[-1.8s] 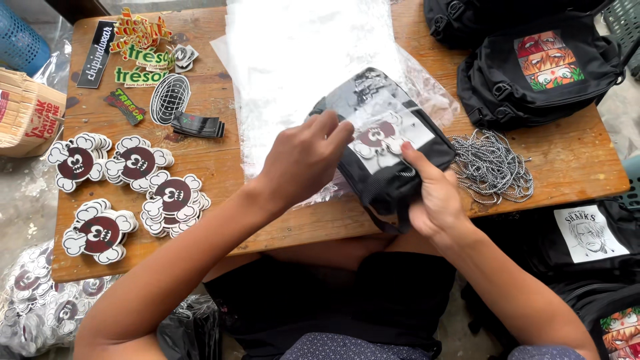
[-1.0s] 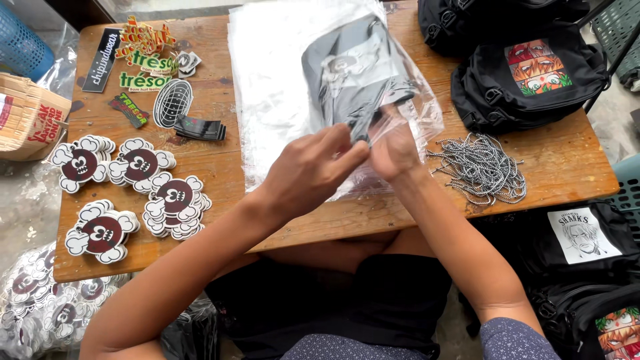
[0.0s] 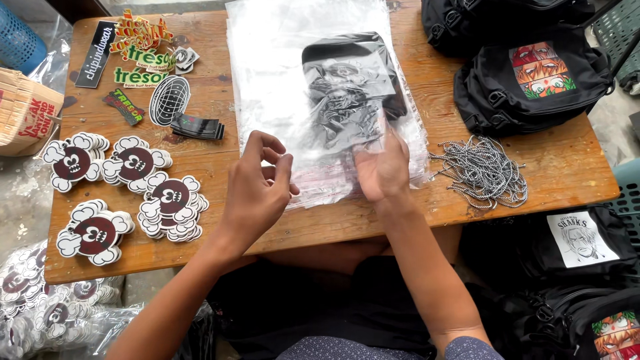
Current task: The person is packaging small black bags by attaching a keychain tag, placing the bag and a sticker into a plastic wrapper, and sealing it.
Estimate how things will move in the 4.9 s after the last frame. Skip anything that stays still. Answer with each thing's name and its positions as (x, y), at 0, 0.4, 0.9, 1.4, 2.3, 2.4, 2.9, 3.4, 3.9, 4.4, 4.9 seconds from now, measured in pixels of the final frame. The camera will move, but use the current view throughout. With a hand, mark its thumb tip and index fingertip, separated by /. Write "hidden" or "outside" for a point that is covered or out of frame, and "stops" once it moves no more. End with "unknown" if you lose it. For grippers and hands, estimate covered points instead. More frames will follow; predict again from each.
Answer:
clear plastic wrapper: (330, 110) (323, 107) (328, 112) (330, 116) (326, 106) (324, 108) (329, 101) (328, 98) (319, 98) (319, 100) (315, 109)
small black strip sticker: (197, 126) (197, 126) (197, 126) (197, 126) (197, 126) (197, 126) (197, 126) (191, 128) (185, 130) (183, 134) (292, 88)
left hand: (288, 159)/(285, 152) (269, 159)/(262, 150) (270, 179)/(259, 167) (273, 203)/(266, 184) (335, 146)/(332, 94) (333, 148)/(330, 97) (341, 154)/(334, 110) (343, 148)/(329, 103) (330, 149)/(315, 108) (330, 135)/(321, 98) (332, 147)/(318, 101)
right hand: (378, 126)/(372, 114) (368, 154)/(383, 133) (407, 172)/(428, 163) (433, 183)/(425, 176) (343, 114)/(347, 87) (343, 117)/(347, 89) (260, 113)/(253, 102) (158, 163)/(165, 141) (198, 137)/(197, 130) (202, 137)/(198, 135) (313, 90)/(293, 81)

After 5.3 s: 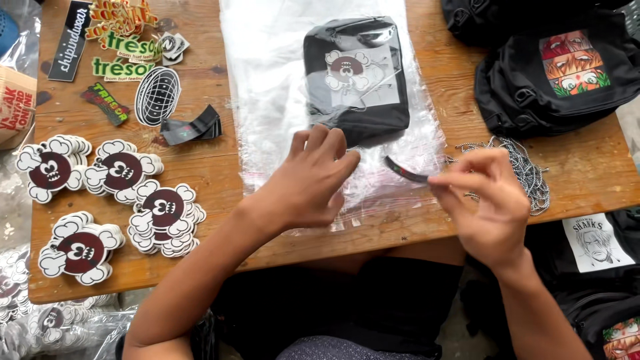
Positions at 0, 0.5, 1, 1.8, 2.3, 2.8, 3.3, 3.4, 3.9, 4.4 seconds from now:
clear plastic wrapper: (330, 110) (341, 99) (344, 102) (340, 115) (335, 116) (336, 116) (334, 117) (334, 117) (335, 113) (333, 92)
left hand: (336, 200)/(344, 169) (363, 150)/(369, 132) (353, 163)/(365, 153) (275, 219)/(275, 192) (270, 223)/(304, 196) (265, 221)/(308, 221) (262, 216)/(296, 209) (262, 214)/(303, 209) (272, 208)/(303, 189) (274, 167)/(302, 146)
right hand: (434, 182)/(436, 175) (361, 177)/(359, 171) (328, 142)/(348, 99) (446, 187)/(442, 167) (432, 188)/(408, 166) (441, 178)/(417, 171) (430, 190)/(413, 175) (430, 189)/(412, 175) (430, 193)/(403, 168) (437, 124)/(415, 135)

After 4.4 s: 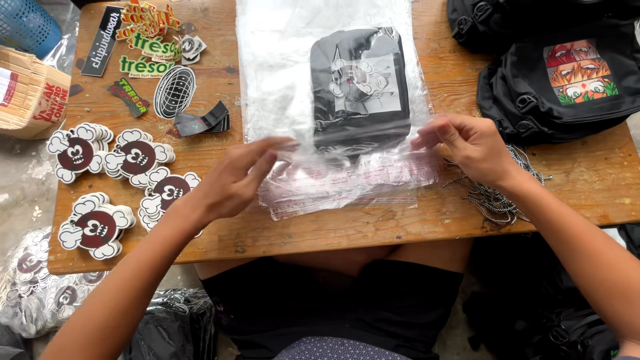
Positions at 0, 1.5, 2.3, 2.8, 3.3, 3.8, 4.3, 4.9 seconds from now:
black pouch with white print and skull tag: (360, 90) (360, 90) (360, 90) (363, 76) (434, 92) (301, 231) outside outside
clear plastic wrapper: (335, 90) (332, 76) (329, 74) (334, 71) (452, 87) (301, 238) outside outside
left hand: (275, 156)/(303, 139) (276, 96)/(264, 107) (311, 143)/(337, 102) (328, 124)/(349, 79) (342, 80)/(331, 43) (229, 234)/(240, 206) outside outside
right hand: (435, 125)/(414, 136) (413, 84)/(422, 105) (416, 74)/(427, 100) (357, 118)/(359, 86) (531, 83)/(495, 61) (400, 186)/(364, 180) (118, 343)/(122, 342) outside/(115, 335)

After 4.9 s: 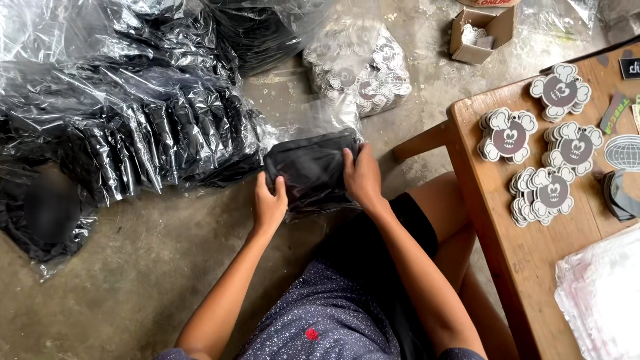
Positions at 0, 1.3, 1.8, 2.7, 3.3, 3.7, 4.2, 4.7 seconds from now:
black pouch with white print and skull tag: (312, 170) (323, 168) (358, 185) stops
clear plastic wrapper: (312, 160) (320, 158) (365, 172) stops
left hand: (277, 178)/(272, 176) (309, 175)/(295, 145) (536, 248)/(547, 247) outside outside outside outside outside
right hand: (345, 150)/(355, 149) (343, 161)/(356, 129) (586, 301)/(582, 292) outside outside outside outside outside

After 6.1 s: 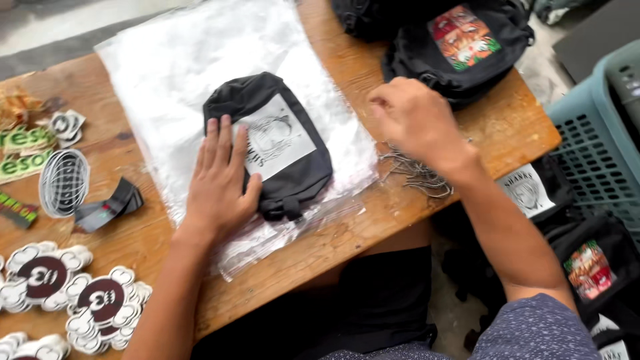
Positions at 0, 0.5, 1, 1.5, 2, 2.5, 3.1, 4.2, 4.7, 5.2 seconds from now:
silver ball chain: hidden (394, 152) (438, 88) (252, 168) hidden hidden hidden (248, 166) (243, 152) (244, 149)
skull and crossbones tag: (102, 299) (102, 299) (102, 299) (102, 299) (102, 299) (100, 294) (75, 279) (229, 142) (230, 148) (231, 149)
left hand: (261, 178)/(247, 125) (260, 178)/(244, 126) (259, 165)/(250, 128) (247, 171)/(266, 157) (277, 190)/(275, 188) (293, 160)/(292, 154) (299, 146)/(297, 140) (225, 153)/(234, 146) (232, 160)/(236, 150) (235, 161)/(240, 149)
right hand: (369, 106)/(367, 96) (389, 141)/(390, 138) (466, 61)/(471, 60) (227, 155)/(228, 156) outside (110, 307)/(107, 266) (76, 264)/(89, 258) (248, 134)/(237, 132) (241, 143)/(242, 143) (246, 137)/(247, 141)

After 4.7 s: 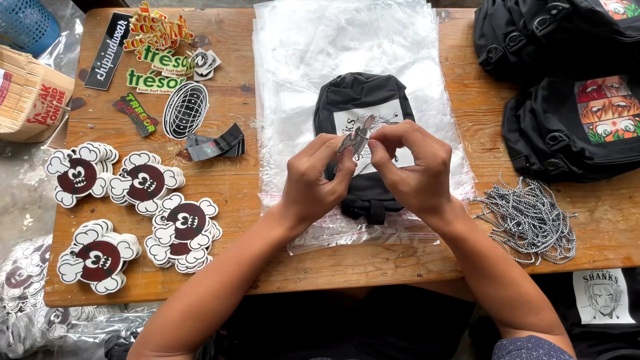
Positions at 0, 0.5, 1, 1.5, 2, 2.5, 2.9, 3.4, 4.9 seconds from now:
silver ball chain: (366, 146) (367, 143) (365, 134) (372, 140) (397, 144) (390, 197) (391, 194) (391, 197) (388, 187)
skull and crossbones tag: (357, 138) (358, 139) (360, 136) (362, 147) (370, 143) (386, 172) stops
left hand: (349, 149)/(358, 141) (352, 151)/(362, 142) (353, 152)/(363, 138) (349, 153)/(366, 136) (352, 162)/(369, 145) (362, 219)/(388, 215) (373, 194)/(379, 189) (380, 196)/(373, 202) (379, 171)/(377, 166)
right hand: (368, 136)/(370, 137) (374, 133)/(375, 137) (366, 139)/(368, 133) (379, 138)/(370, 136) (425, 109)/(422, 109) (397, 201)/(393, 198) (397, 197)/(394, 194) (394, 202)/(391, 201) (408, 196)/(405, 187)

